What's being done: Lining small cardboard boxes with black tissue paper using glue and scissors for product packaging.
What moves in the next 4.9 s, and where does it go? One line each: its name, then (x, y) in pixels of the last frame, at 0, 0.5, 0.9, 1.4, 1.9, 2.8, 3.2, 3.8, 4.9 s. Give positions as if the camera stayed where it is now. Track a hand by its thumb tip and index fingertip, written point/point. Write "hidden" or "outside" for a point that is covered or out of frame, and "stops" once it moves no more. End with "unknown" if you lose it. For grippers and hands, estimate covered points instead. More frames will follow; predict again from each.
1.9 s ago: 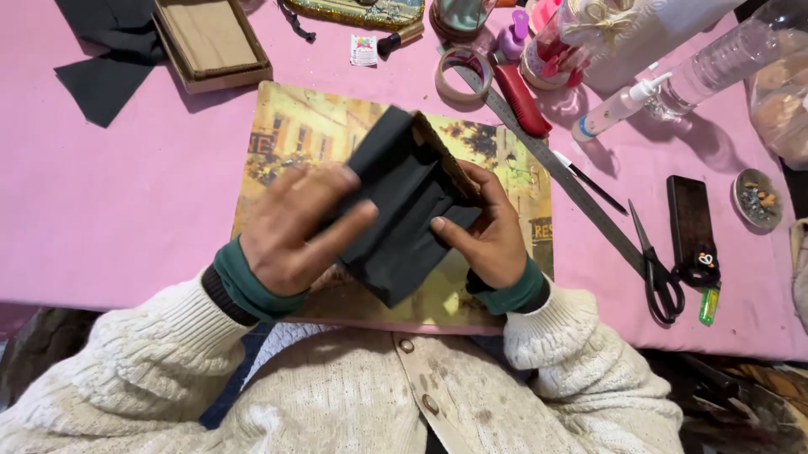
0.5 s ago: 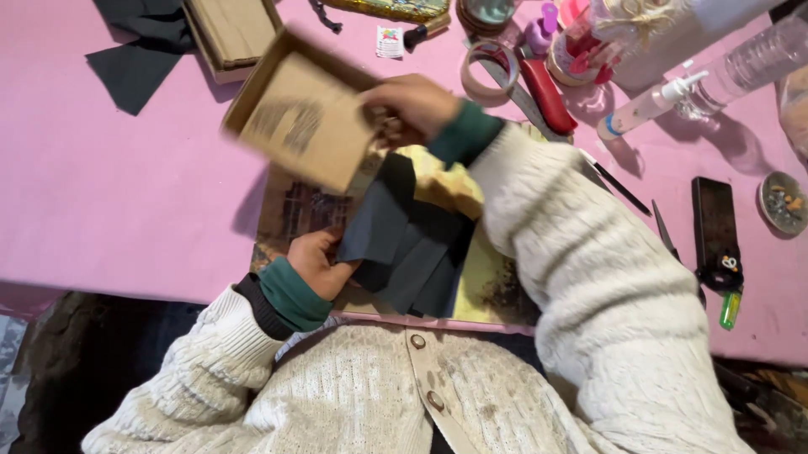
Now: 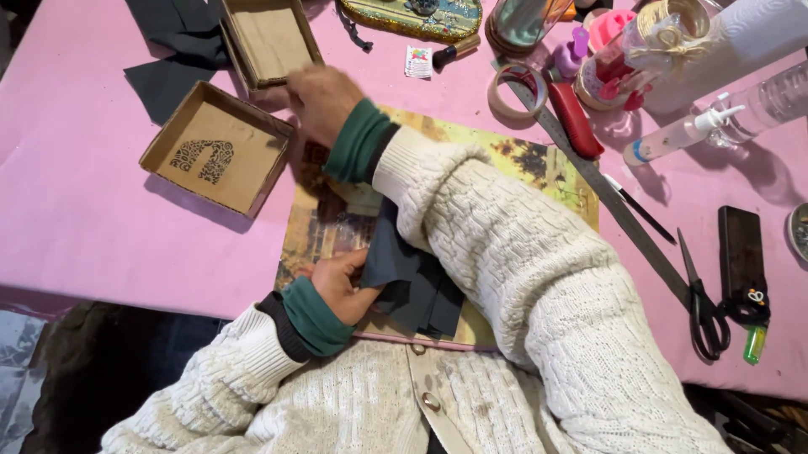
small cardboard box: (271, 40) (286, 9) (465, 96) (554, 165) (602, 186) stops
narrow black tissue paper strip: (407, 277) (412, 256) (425, 252) (441, 255) (455, 263) (482, 292) (487, 277) (501, 262) (475, 250)
left hand: (379, 284)/(386, 260) (378, 280)/(387, 253) (385, 283)/(386, 260) (396, 246)/(402, 226) (378, 206)/(370, 143) (427, 272)/(407, 251) (414, 271)/(411, 207) (390, 231)/(377, 165) (379, 202)/(371, 177)
right hand: (279, 91)/(300, 106) (318, 24)/(311, 25) (495, 130)/(490, 126) (522, 205)/(524, 179) (518, 263)/(496, 254) (550, 290)/(556, 259) (579, 244)/(583, 224) (630, 225)/(619, 200) (511, 275)/(502, 245)

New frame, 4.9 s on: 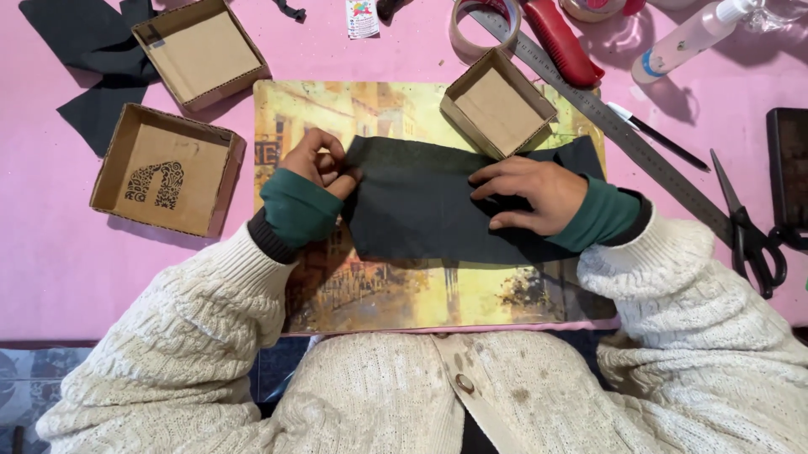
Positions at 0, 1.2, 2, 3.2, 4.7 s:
small cardboard box: (497, 106) (475, 137) (445, 172) (441, 170) (457, 166)
narrow black tissue paper strip: (448, 204) (402, 188) (386, 181) (378, 171) (413, 150)
left hand: (351, 178)/(338, 156) (344, 176)/(345, 160) (344, 163)/(335, 146) (379, 196)/(374, 169) (426, 244)/(432, 207)
right hand: (485, 221)/(471, 194) (522, 195)/(527, 192) (476, 204)/(482, 198) stops

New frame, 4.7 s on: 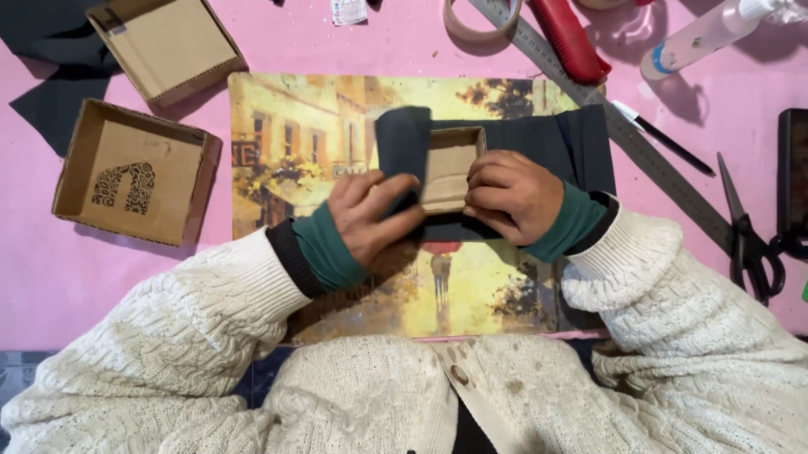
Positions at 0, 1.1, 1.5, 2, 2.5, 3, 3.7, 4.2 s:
small cardboard box: (452, 170) (430, 163) (429, 164) (428, 164) (429, 164) (428, 164) (423, 180) (425, 182)
narrow black tissue paper strip: (407, 151) (367, 153) (366, 153) (365, 153) (366, 151) (365, 150) (489, 140) (371, 171)
left hand: (419, 247)/(426, 209) (413, 216)/(405, 205) (405, 206)/(409, 201) (404, 202)/(412, 197) (404, 201)/(411, 196) (404, 202)/(412, 195) (392, 194)/(391, 161) (361, 177)/(333, 148)
right hand: (466, 208)/(472, 204) (444, 241)/(454, 192) (457, 199)/(468, 197) (461, 200)/(460, 191) (462, 200)/(462, 192) (462, 199)/(462, 191) (465, 205)/(462, 187) (477, 192)/(467, 199)

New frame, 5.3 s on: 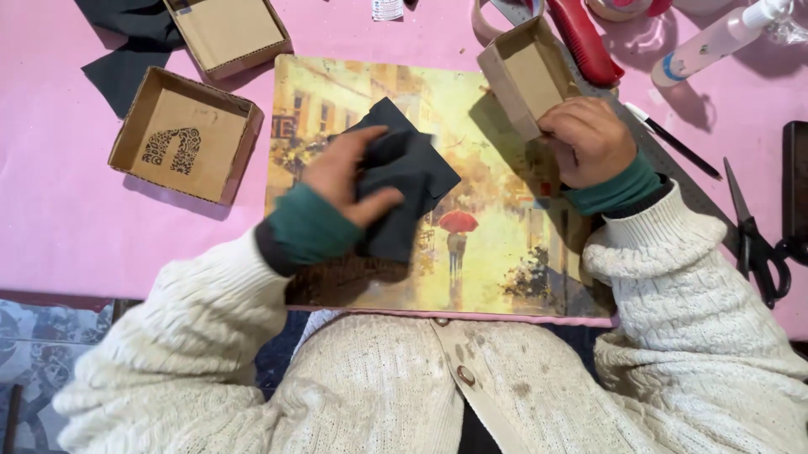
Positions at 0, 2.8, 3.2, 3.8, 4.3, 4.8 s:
small cardboard box: (530, 76) (500, 90) (508, 89) stops
medium plain cardboard box: (227, 28) hidden (224, 51) stops
narrow black tissue paper strip: (398, 174) hidden hidden (83, 86) stops
large black tissue paper sheet: (129, 18) hidden hidden (457, 137) (440, 168) (434, 194)
right hand: (555, 128)/(540, 127) (531, 126)/(519, 129) (532, 129)/(521, 127) (469, 152)/(483, 138) (478, 188)/(458, 154) (450, 195)/(450, 162)

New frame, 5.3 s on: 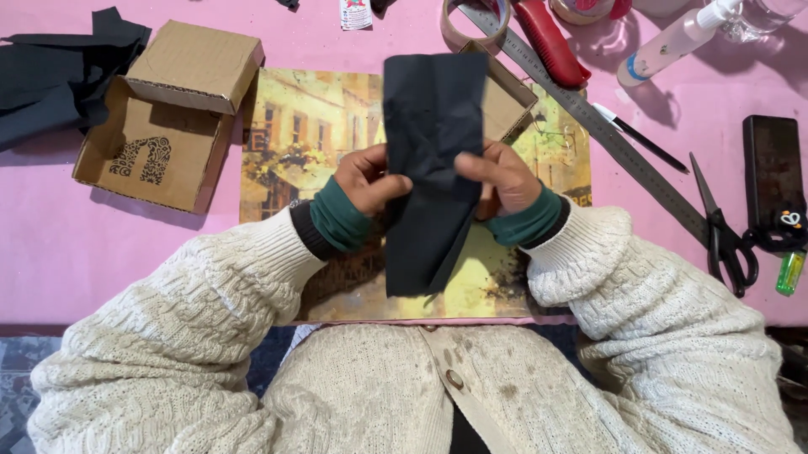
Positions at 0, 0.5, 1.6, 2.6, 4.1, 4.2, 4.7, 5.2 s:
large black tissue paper sheet: (432, 170) (413, 194) (424, 151) (431, 169) (417, 185) (405, 180) (352, 185) (341, 186)
left hand: (412, 184)/(398, 181) (401, 191)/(416, 162) (361, 169)/(386, 130) (305, 147)/(295, 122) (249, 148)/(221, 94) (225, 134)/(207, 112) (160, 132)/(122, 76) (447, 256)/(446, 203)
right hand: (456, 166)/(450, 154) (435, 182)/(452, 166) (505, 115)/(517, 94) (558, 146)/(569, 112) (586, 192)/(589, 153) (572, 199)/(575, 157) (519, 215)/(524, 157) (508, 210)/(517, 149)

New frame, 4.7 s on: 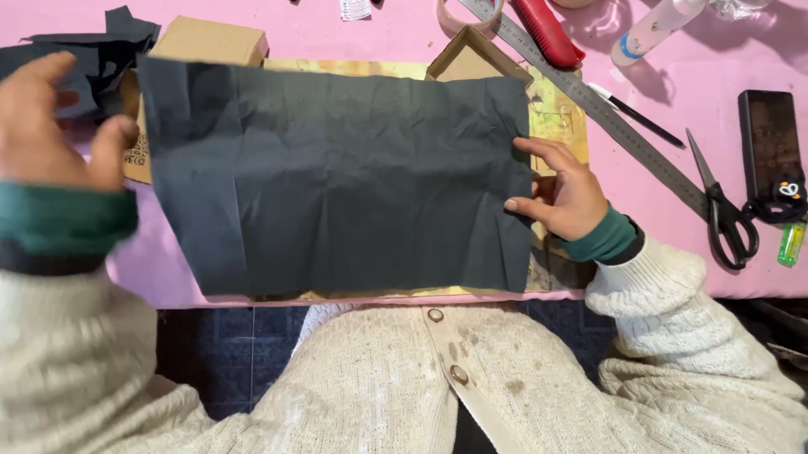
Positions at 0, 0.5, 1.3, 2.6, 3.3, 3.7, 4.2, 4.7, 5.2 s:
small cardboard box: (475, 59) (475, 59) (488, 111) (444, 183) (444, 188) stops
large black tissue paper sheet: (341, 180) (330, 182) (319, 181) (320, 193) stops
left hand: (137, 132)/(91, 74) (440, 250)/(437, 196) (454, 281)/(475, 239) (432, 279)/(435, 214) (457, 294)/(469, 235) (457, 291)/(469, 232) (457, 292)/(469, 232) (449, 285)/(461, 231) (438, 289)/(454, 231)
right hand: (512, 207)/(516, 147) (501, 202)/(509, 139) (521, 165)/(521, 174) (456, 225)/(448, 225) (500, 196)/(511, 194) (477, 198)/(481, 200) (475, 196)/(465, 191) (492, 187)/(492, 177) (507, 183)/(507, 166)

